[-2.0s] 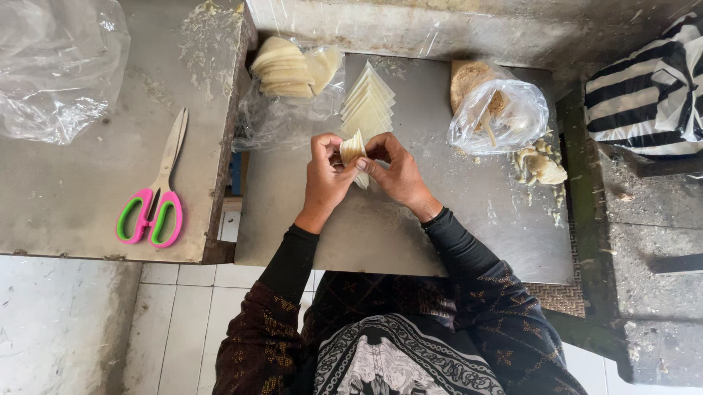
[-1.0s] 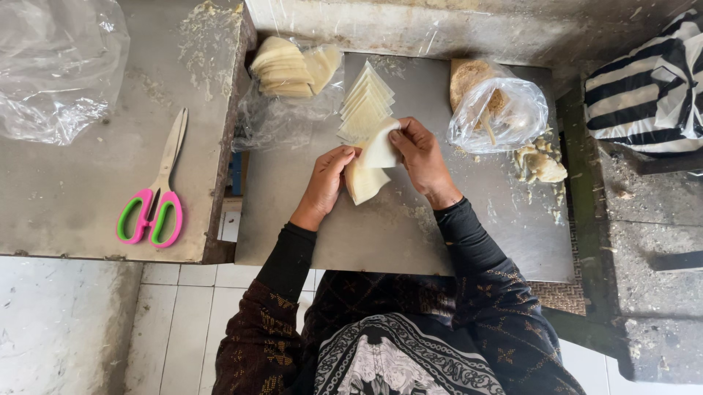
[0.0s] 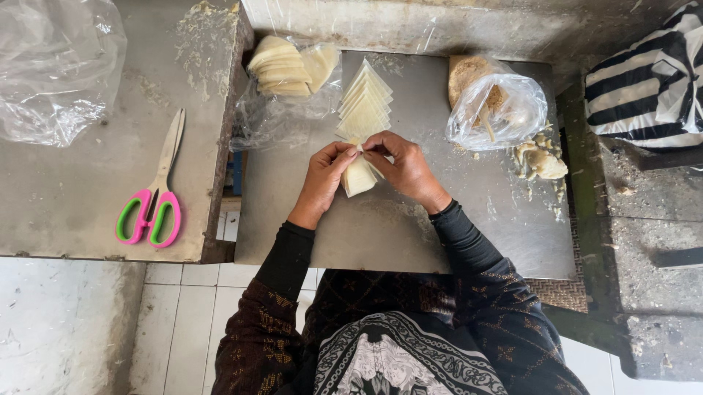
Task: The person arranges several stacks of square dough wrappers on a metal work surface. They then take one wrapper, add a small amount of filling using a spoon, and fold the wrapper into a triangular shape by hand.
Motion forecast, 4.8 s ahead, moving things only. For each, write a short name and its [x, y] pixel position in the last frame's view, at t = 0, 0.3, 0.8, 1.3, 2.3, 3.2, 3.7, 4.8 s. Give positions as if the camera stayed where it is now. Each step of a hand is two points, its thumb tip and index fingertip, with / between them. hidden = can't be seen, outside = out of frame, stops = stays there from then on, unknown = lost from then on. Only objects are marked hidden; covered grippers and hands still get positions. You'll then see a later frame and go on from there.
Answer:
small stack of dough wrappers: [359, 176] [359, 176] [359, 177] [361, 177] [343, 170] [337, 201] stops
thin triangular dough wrapper: hidden hidden hidden hidden [406, 176] [420, 165] [420, 123] [363, 116]
left hand: [354, 151]/[359, 152] [355, 151]/[359, 153] [355, 158]/[357, 160] [363, 158]/[351, 159] [335, 155]/[324, 158] [329, 190]/[319, 193] stops
right hand: [368, 155]/[366, 146] [367, 155]/[367, 144] [371, 153]/[368, 144] [369, 154]/[372, 144] [424, 148]/[422, 133] [431, 155]/[421, 152] [426, 118]/[436, 97] [360, 141]/[353, 129]

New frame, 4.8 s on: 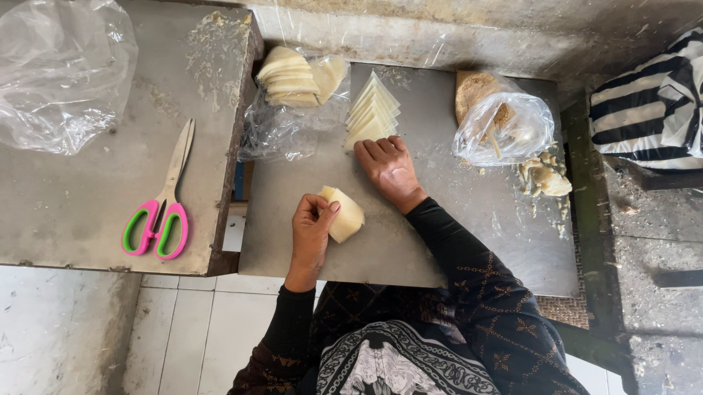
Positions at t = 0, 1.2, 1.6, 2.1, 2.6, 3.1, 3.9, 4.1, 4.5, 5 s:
small stack of dough wrappers: [343, 214] [349, 226] [351, 228] [352, 221] stops
thin triangular dough wrapper: [371, 132] [370, 146] [370, 146] [370, 146] hidden hidden hidden hidden hidden hidden
thin triangular dough wrapper: hidden [352, 212] [367, 211] [393, 178] [388, 134] [368, 147] stops
left hand: [337, 204]/[327, 208] [334, 209]/[338, 213] [348, 212]/[348, 213] [343, 208]/[347, 211] [342, 205]/[346, 207] [349, 212]/[349, 209] stops
right hand: [367, 157]/[361, 144] [362, 212]/[354, 203] [377, 199]/[374, 193] [404, 167]/[401, 161] [403, 131]/[404, 122] [370, 172]/[361, 158] [384, 141]/[383, 139] [377, 156]/[371, 148] [373, 164]/[365, 155] [371, 167]/[363, 158]

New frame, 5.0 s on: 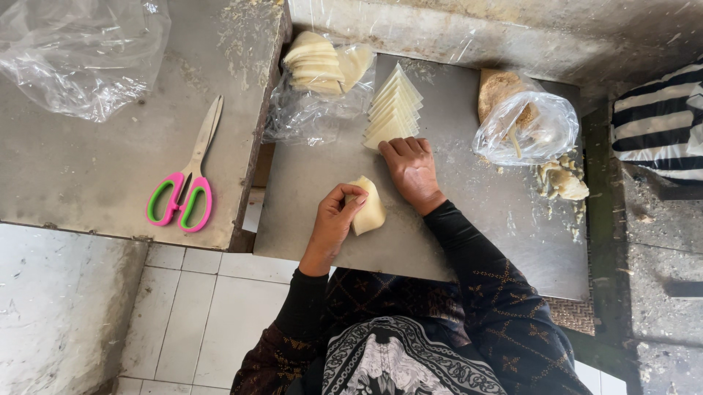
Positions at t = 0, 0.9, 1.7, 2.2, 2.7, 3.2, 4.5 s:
left hand: [363, 198]/[364, 195] [358, 194]/[364, 194] [362, 199]/[359, 183] [359, 195]/[356, 181] [366, 201]/[360, 183] [364, 204]/[351, 183] [350, 197]/[336, 179]
right hand: [389, 156]/[383, 146] [384, 155]/[382, 144] [372, 206]/[374, 189] [367, 220]/[370, 189] [376, 207]/[374, 192] [373, 206]/[372, 196] [387, 162]/[380, 153]

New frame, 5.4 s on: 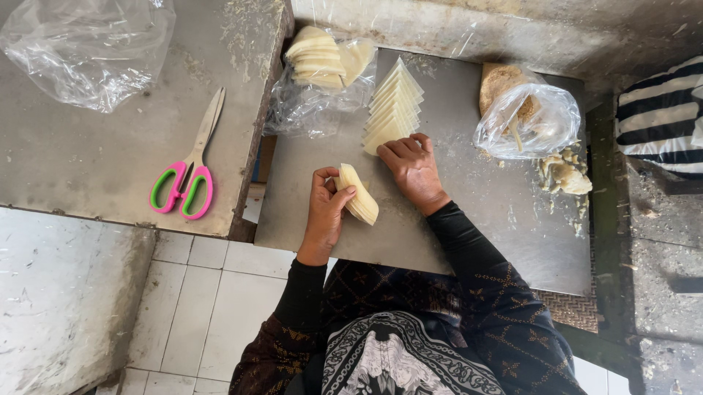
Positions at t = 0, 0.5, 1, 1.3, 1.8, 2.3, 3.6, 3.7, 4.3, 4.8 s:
thin triangular dough wrapper: hidden hidden hidden [374, 190] [407, 128] [386, 141] [386, 152] stops
right hand: [388, 157]/[382, 150] [389, 163]/[380, 149] [364, 202]/[367, 179] [375, 188]/[372, 180] [410, 132]/[407, 129] [392, 164]/[385, 150] [365, 199]/[366, 178] [362, 205]/[365, 178] [366, 193]/[366, 181] [424, 144]/[422, 139]

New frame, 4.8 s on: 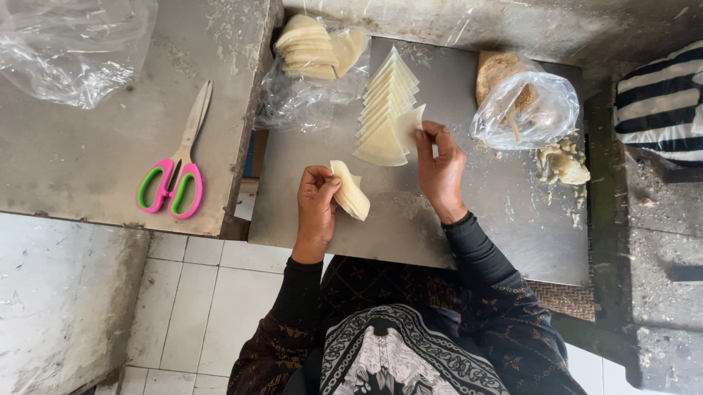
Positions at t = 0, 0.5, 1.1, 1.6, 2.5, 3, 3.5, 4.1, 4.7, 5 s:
thin triangular dough wrapper: [409, 128] [379, 145] [378, 146] [379, 150] [379, 150] [379, 150] [379, 150] [379, 150] hidden hidden
thin triangular dough wrapper: hidden hidden hidden hidden hidden hidden [367, 191] [402, 139] [377, 153] [377, 153]
left hand: [337, 181]/[329, 176] [334, 181]/[327, 177] [334, 181]/[327, 177] [342, 181]/[335, 177] [352, 183]/[344, 175] [356, 184]/[344, 177] [353, 184]/[342, 176] [341, 183]/[327, 177] stops
right hand: [418, 136]/[416, 131] [390, 166]/[381, 153] [384, 174]/[373, 160] [374, 170]/[372, 161] [359, 193]/[357, 173] [362, 189]/[360, 184] [365, 181]/[366, 175] [413, 141]/[412, 136] [374, 181]/[369, 172] [376, 181]/[369, 169]

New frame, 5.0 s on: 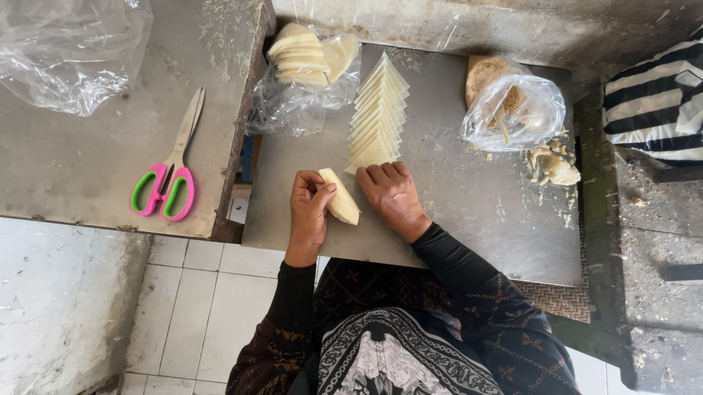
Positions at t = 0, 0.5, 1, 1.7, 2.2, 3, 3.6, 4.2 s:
thin triangular dough wrapper: [370, 156] [393, 150] [415, 123] [372, 154] [372, 155] [372, 157] [372, 157] hidden
thin triangular dough wrapper: hidden hidden hidden hidden hidden hidden [356, 189] [371, 168]
right hand: [370, 184]/[363, 172] [403, 144]/[400, 137] [416, 134]/[414, 129] [372, 179]/[367, 163] [369, 184]/[363, 169] [351, 199]/[349, 176] [356, 189]/[351, 180] [388, 165]/[379, 157]

